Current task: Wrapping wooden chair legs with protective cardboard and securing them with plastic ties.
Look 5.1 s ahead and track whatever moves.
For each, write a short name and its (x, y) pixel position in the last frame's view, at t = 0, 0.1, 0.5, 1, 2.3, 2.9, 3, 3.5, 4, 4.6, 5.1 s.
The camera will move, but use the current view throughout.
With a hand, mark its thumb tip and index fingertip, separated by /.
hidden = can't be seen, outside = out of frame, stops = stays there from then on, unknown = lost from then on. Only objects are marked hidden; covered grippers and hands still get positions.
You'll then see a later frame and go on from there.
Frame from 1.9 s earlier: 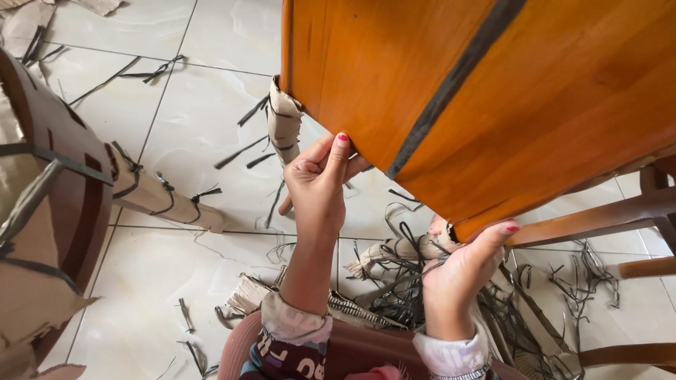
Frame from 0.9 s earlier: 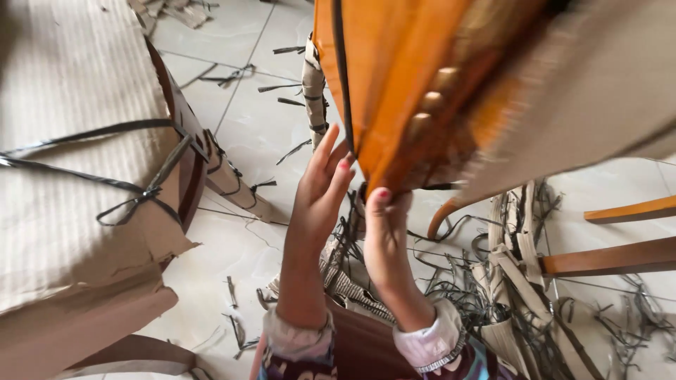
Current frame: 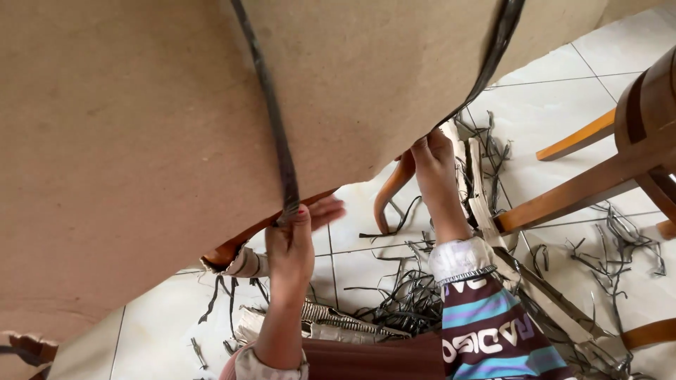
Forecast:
wooden side table with cardboard-covered top: (275, 132) (273, 134) (293, 129) (270, 129) (271, 152) stops
corrugated cardboard strip: (333, 316) (333, 316) (333, 316) (333, 316) (333, 316) (333, 316) (333, 316) (313, 306) (344, 255) (353, 255) (381, 208)
wide black plastic tie: (382, 233) (382, 233) (382, 233) (382, 233) (380, 259) (410, 242) (425, 254) (350, 306) (394, 273) (416, 247) (458, 237)
left hand: (297, 204)/(331, 200) (292, 206)/(329, 210) (260, 199)/(286, 197) (236, 194)/(260, 200) (398, 375)/(396, 374) (394, 375)/(397, 369) outside/(398, 377) outside (351, 313)/(332, 327) (364, 282)/(364, 225) (391, 211)/(367, 182)
right hand: (419, 124)/(401, 142) (415, 125)/(396, 144) (393, 151)/(386, 175) (367, 171)/(366, 185) (395, 254)/(393, 241) (417, 255)/(425, 244) (410, 274)/(432, 253) (347, 315)/(349, 300) (390, 268)/(386, 263) (420, 254)/(405, 270) (455, 249)/(443, 240)

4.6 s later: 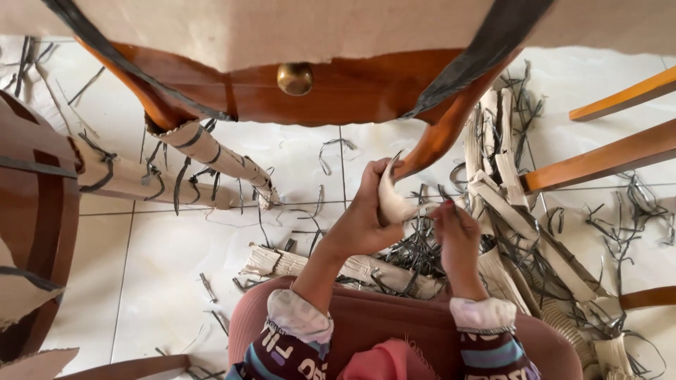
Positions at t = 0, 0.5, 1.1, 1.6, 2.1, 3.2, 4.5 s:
corrugated cardboard strip: (393, 198) (432, 147) (424, 157) (419, 173) (420, 171) (421, 171) (423, 182)
wide black plastic tie: (444, 197) (500, 188) (449, 152) (390, 130) (400, 158) (425, 149) (454, 172)
left hand: (397, 228)/(403, 168) (440, 153)/(411, 118) (409, 137)/(432, 115) (418, 129)/(421, 131) (426, 147)/(421, 148) (418, 147)/(415, 147) (442, 163)/(449, 168)
right hand: (449, 205)/(431, 220) (496, 201)/(483, 190) (435, 143)/(447, 115) (422, 134)/(428, 122) (423, 134)/(434, 107) (434, 143)/(451, 125) (443, 168)/(452, 151)

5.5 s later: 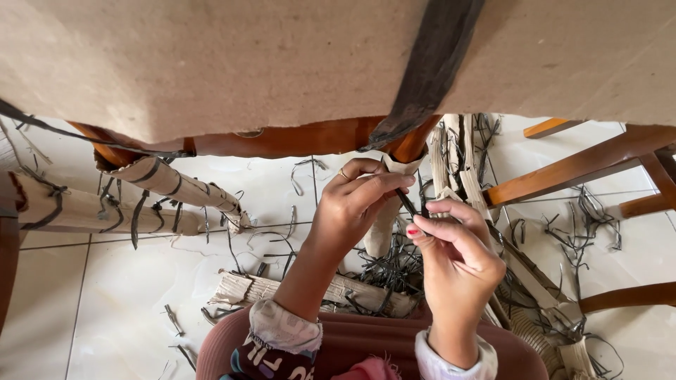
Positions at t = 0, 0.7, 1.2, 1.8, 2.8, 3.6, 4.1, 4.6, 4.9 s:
wide black plastic tie: (406, 201) (408, 214) (393, 222) (406, 218) (410, 188) (405, 177) (397, 180) (378, 197) (372, 194)
left hand: (395, 186)/(405, 178) (389, 181)/(403, 178) (385, 177)/(394, 177) (388, 177)/(398, 187) (405, 186)/(409, 185) (395, 194)/(389, 189) (385, 196)/(392, 200) (334, 182)/(349, 191) (385, 185)/(381, 184)
right hand: (410, 228)/(417, 220) (428, 245)/(433, 251) (399, 264)/(408, 266) (388, 267)/(422, 254) (413, 193)/(414, 188) (416, 184)/(405, 193) (408, 184)/(398, 188) (408, 187)/(395, 191) (393, 185)/(386, 184)

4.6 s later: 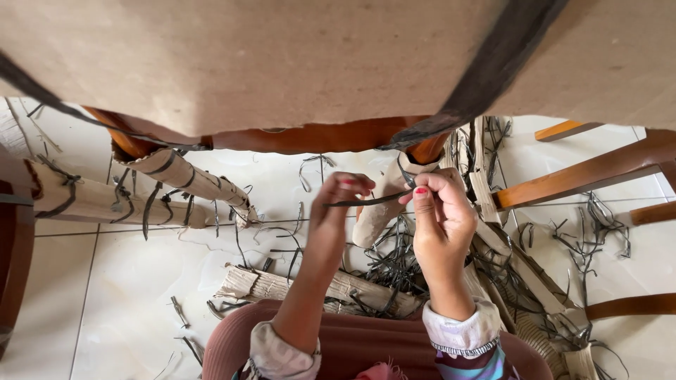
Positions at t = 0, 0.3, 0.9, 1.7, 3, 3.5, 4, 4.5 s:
wide black plastic tie: (391, 196) (384, 193) (393, 183) (414, 178) (402, 185) (421, 193) (422, 180) (415, 183)
left hand: (347, 180)/(361, 189) (397, 185)/(394, 183) (392, 181)/(396, 187) (389, 184)/(398, 200) (418, 182)/(415, 179) (391, 199)/(412, 157) (412, 192)/(393, 148) (398, 175)/(395, 167)
right hand: (421, 188)/(409, 191) (407, 185)/(400, 184) (408, 186)/(403, 182) (439, 168)/(437, 170) (428, 185)/(430, 182) (428, 192)/(419, 185) (424, 190)/(419, 181) (423, 190)/(423, 188)

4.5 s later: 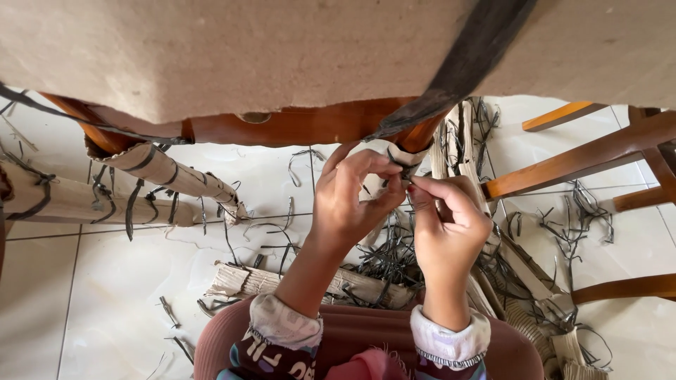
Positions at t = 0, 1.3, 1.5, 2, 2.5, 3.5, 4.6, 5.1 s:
wide black plastic tie: (407, 175) (428, 185) stops
thin black plastic tie: hidden hidden (380, 258) (386, 231) (446, 251) (422, 250) (476, 224) (424, 247)
left hand: (389, 167)/(386, 160) (371, 252)/(380, 267) (368, 240)/(378, 255) (362, 231)/(367, 240) (345, 213)/(357, 224) (415, 262)/(416, 244) (321, 271)/(317, 254) (401, 233)/(409, 242)
right hand: (414, 183)/(415, 180) (398, 265)/(395, 264) (388, 263)/(389, 257) (392, 227)/(390, 228) (448, 220)/(438, 225) (429, 243)/(430, 239) (483, 209)/(483, 202) (447, 258)/(442, 251)

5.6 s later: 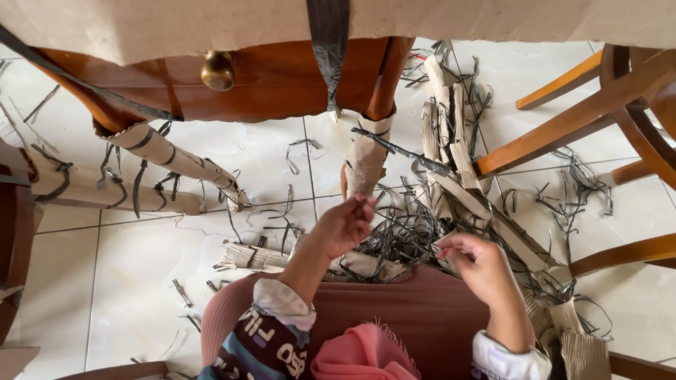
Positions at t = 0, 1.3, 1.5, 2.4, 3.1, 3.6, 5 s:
thin black plastic tie: (372, 201) (357, 152) (353, 150) (348, 135) (328, 158) (338, 147) (362, 173)
left hand: (355, 199)/(359, 200) (371, 167)/(353, 147) (358, 154)/(352, 146) (367, 161)/(349, 140) (361, 157)/(355, 141) (337, 145)/(342, 131) (371, 159)/(376, 164)
right hand: (447, 256)/(438, 250) (387, 157)/(374, 155) (389, 170)/(382, 164) (384, 155)/(400, 136) (347, 151)/(358, 139) (347, 152)/(352, 143) (393, 187)/(389, 181)

